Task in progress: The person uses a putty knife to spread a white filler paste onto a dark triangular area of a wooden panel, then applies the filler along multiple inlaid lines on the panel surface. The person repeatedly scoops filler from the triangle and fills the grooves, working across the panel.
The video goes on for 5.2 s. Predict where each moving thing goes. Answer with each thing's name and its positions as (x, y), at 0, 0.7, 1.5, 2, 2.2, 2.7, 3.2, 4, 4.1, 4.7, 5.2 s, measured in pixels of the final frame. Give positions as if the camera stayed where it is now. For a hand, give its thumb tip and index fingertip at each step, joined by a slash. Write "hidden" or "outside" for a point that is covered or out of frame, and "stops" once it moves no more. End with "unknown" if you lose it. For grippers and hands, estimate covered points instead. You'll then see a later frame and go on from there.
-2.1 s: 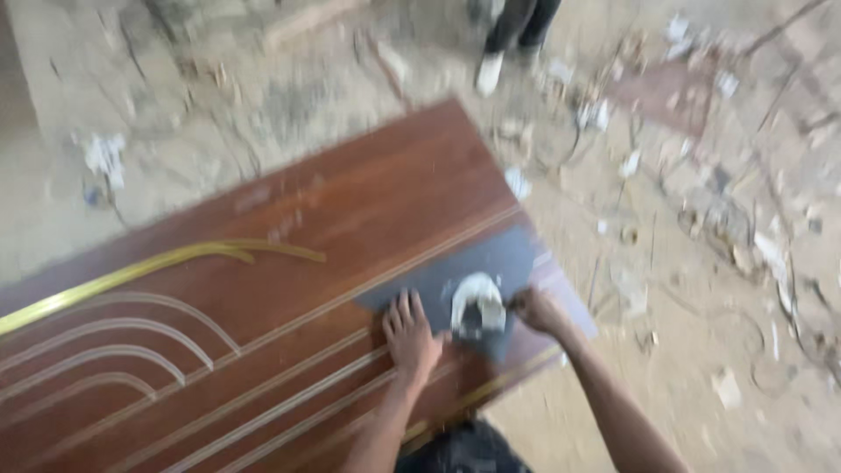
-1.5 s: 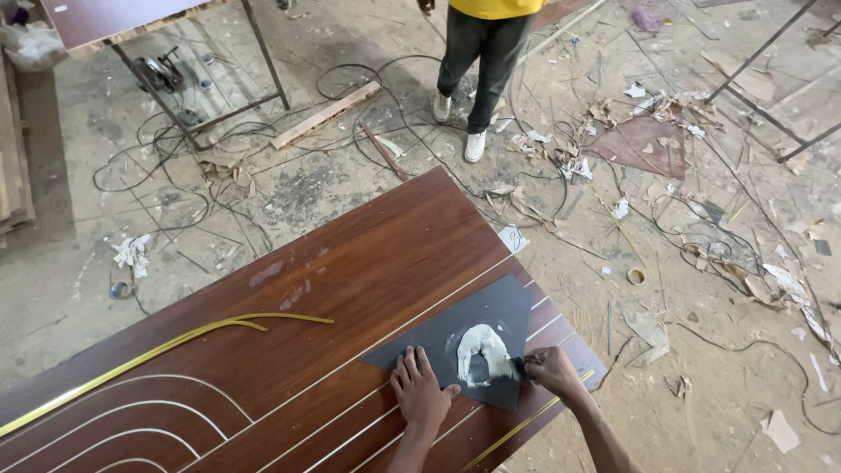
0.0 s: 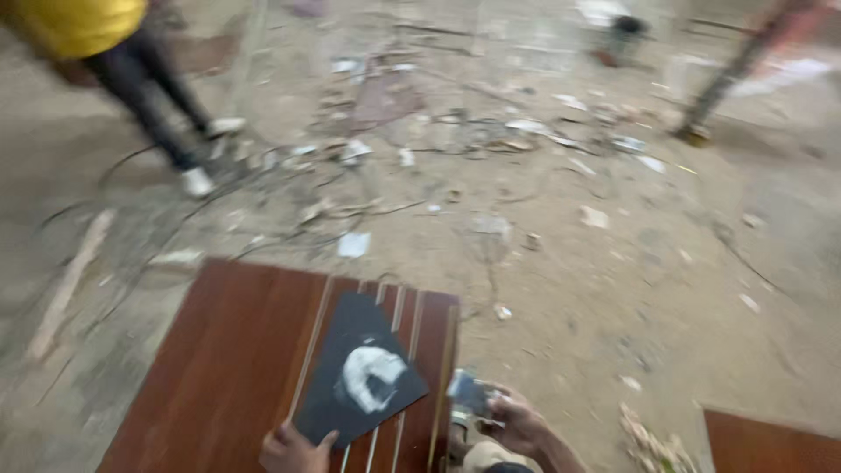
metal putty knife: (469, 394) (430, 371) (435, 377) (425, 378) (414, 390) (364, 405) (352, 404) (405, 389) (406, 383) (390, 385) (370, 407)
left hand: (327, 433)/(269, 423) (329, 436)/(275, 430) (330, 434)/(276, 428) (333, 431)/(275, 428) (334, 437)/(274, 437) (337, 437)/(279, 437) (335, 432)/(279, 433) (334, 432)/(280, 431) (335, 432)/(281, 432) (333, 432)/(276, 432) (340, 435)/(281, 436)
right hand: (487, 403)/(478, 386) (446, 375)/(433, 366) (444, 379)/(439, 373) (438, 386)/(427, 372) (425, 396)/(410, 381) (368, 405)/(360, 402) (360, 405)/(358, 408) (431, 386)/(401, 382) (426, 384)/(399, 377) (405, 389)/(383, 381) (388, 406)/(365, 404)

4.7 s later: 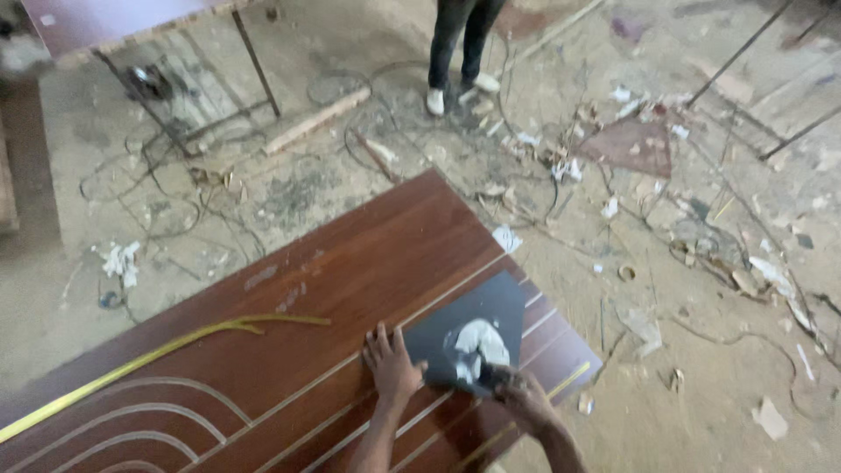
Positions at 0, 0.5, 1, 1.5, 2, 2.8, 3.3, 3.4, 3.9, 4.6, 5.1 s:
dark gray triangular mixing board: (473, 335) (473, 335) (473, 335) (473, 335) (473, 335) (473, 335) (459, 340) (443, 326) (380, 255) (365, 269) (365, 269)
metal putty knife: (491, 376) (468, 375) (470, 371) (469, 376) (463, 368) (508, 392) (562, 393) (574, 389) (600, 381) (451, 352) (380, 368)
left hand: (426, 364)/(394, 326) (430, 371)/(398, 332) (432, 370)/(401, 332) (430, 371)/(398, 335) (427, 369)/(396, 333) (429, 376)/(398, 340) (402, 349)/(391, 349) (384, 336)/(378, 340) (338, 284)/(331, 284) outside outside
right hand: (501, 390)/(488, 367) (482, 388)/(466, 369) (455, 398)/(458, 360) (477, 393)/(468, 373) (461, 366)/(458, 361) (527, 409)/(502, 389) (587, 412)/(563, 384) (594, 411)/(571, 381) (619, 405)/(603, 384) (460, 383)/(458, 372) (408, 372)/(377, 363)

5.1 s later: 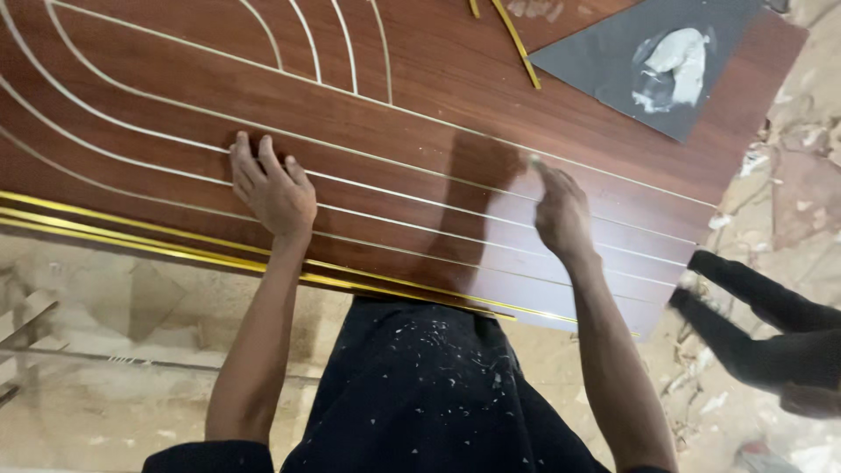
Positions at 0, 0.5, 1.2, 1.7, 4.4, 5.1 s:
metal putty knife: (536, 167) (526, 158) (500, 156) (622, 185) (705, 212) (688, 220)
left hand: (290, 157)/(266, 136) (294, 168)/(270, 147) (289, 168)/(267, 147) (268, 169)/(255, 147) (259, 172)/(250, 147) (263, 172)/(252, 140)
right hand: (554, 198)/(540, 161) (527, 186)/(524, 156) (518, 166)/(515, 165) (630, 206)/(620, 178) (712, 213)/(709, 208) (694, 243)/(685, 229)

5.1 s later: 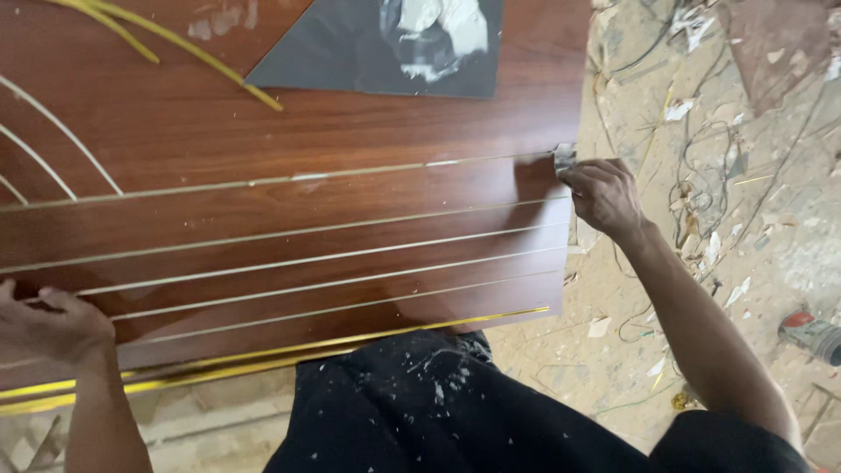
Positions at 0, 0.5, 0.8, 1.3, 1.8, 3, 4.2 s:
metal putty knife: (565, 160) (582, 146) (506, 155) (317, 171) (433, 12) (459, 221) (216, 193)
left hand: (43, 298)/(5, 275) (44, 301)/(10, 286) (42, 299)/(10, 278) (44, 279)/(6, 273) (355, 122)/(340, 70) (204, 346)/(182, 326) outside
right hand: (580, 184)/(564, 173) (590, 140)/(587, 135) (514, 149)/(513, 148) (336, 165)/(334, 162) (439, 3)/outside (464, 248)/(461, 237) (238, 226)/(196, 191)

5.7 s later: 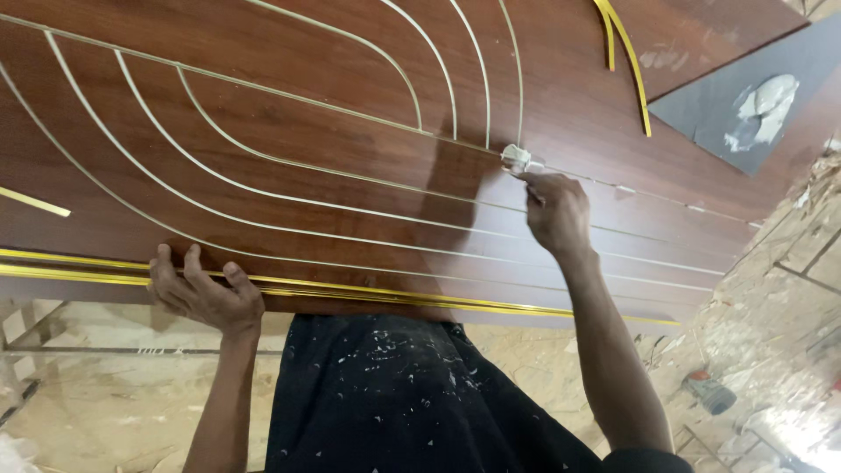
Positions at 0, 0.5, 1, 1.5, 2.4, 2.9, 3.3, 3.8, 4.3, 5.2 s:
metal putty knife: (523, 164) (530, 154) (503, 155) (423, 129) (458, 134) (378, 142) (415, 132) (464, 134) (433, 118) (585, 182)
left hand: (226, 266)/(199, 248) (224, 265)/(198, 248) (224, 261)/(198, 245) (223, 260)/(199, 242) (224, 260)/(198, 243) (223, 261)/(197, 244) (222, 261)/(199, 244) (223, 259)/(200, 242) (215, 254)/(187, 237) (329, 187)/(327, 171)
right hand: (535, 188)/(530, 176) (543, 155)/(539, 153) (517, 156)/(513, 156) (426, 158)/(418, 132) (466, 136)/(463, 136) (404, 137)/(401, 128) (418, 149)/(410, 133) (466, 135)/(464, 131) (443, 114)/(440, 111) (592, 195)/(589, 189)

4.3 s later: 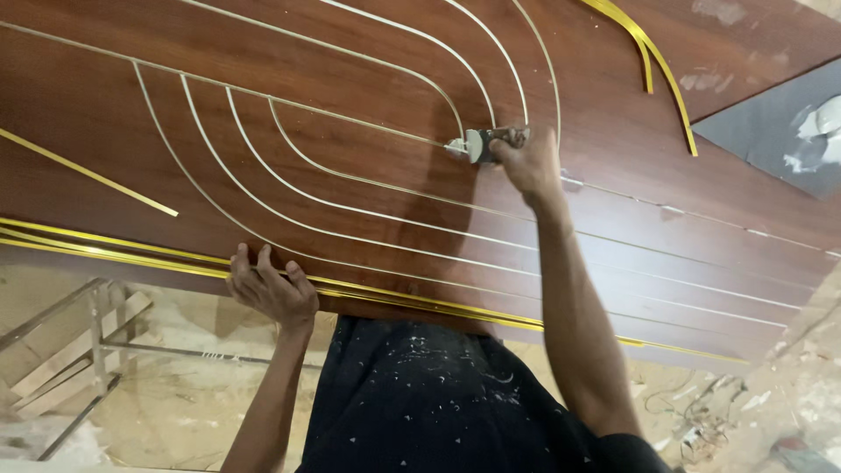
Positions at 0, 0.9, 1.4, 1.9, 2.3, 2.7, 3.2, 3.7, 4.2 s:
metal putty knife: (484, 146) (635, 206) (799, 128) (758, 185) (584, 273) (488, 227) (334, 113) (359, 116) (382, 135)
left hand: (289, 262)/(268, 247) (389, 205)/(388, 191) (688, 192)/(709, 148) (646, 202)/(662, 172) (343, 273)/(343, 255) (112, 215)/(78, 200) (101, 218)/(78, 197) (108, 221)/(91, 202) (111, 222)/(94, 205)
right hand: (493, 142)/(490, 140) (643, 219)/(640, 213) (813, 129)/(814, 114) (761, 197)/(765, 199) (587, 284)/(591, 278) (494, 235)/(499, 221) (345, 122)/(342, 112) (367, 130)/(358, 119) (397, 151)/(392, 143)

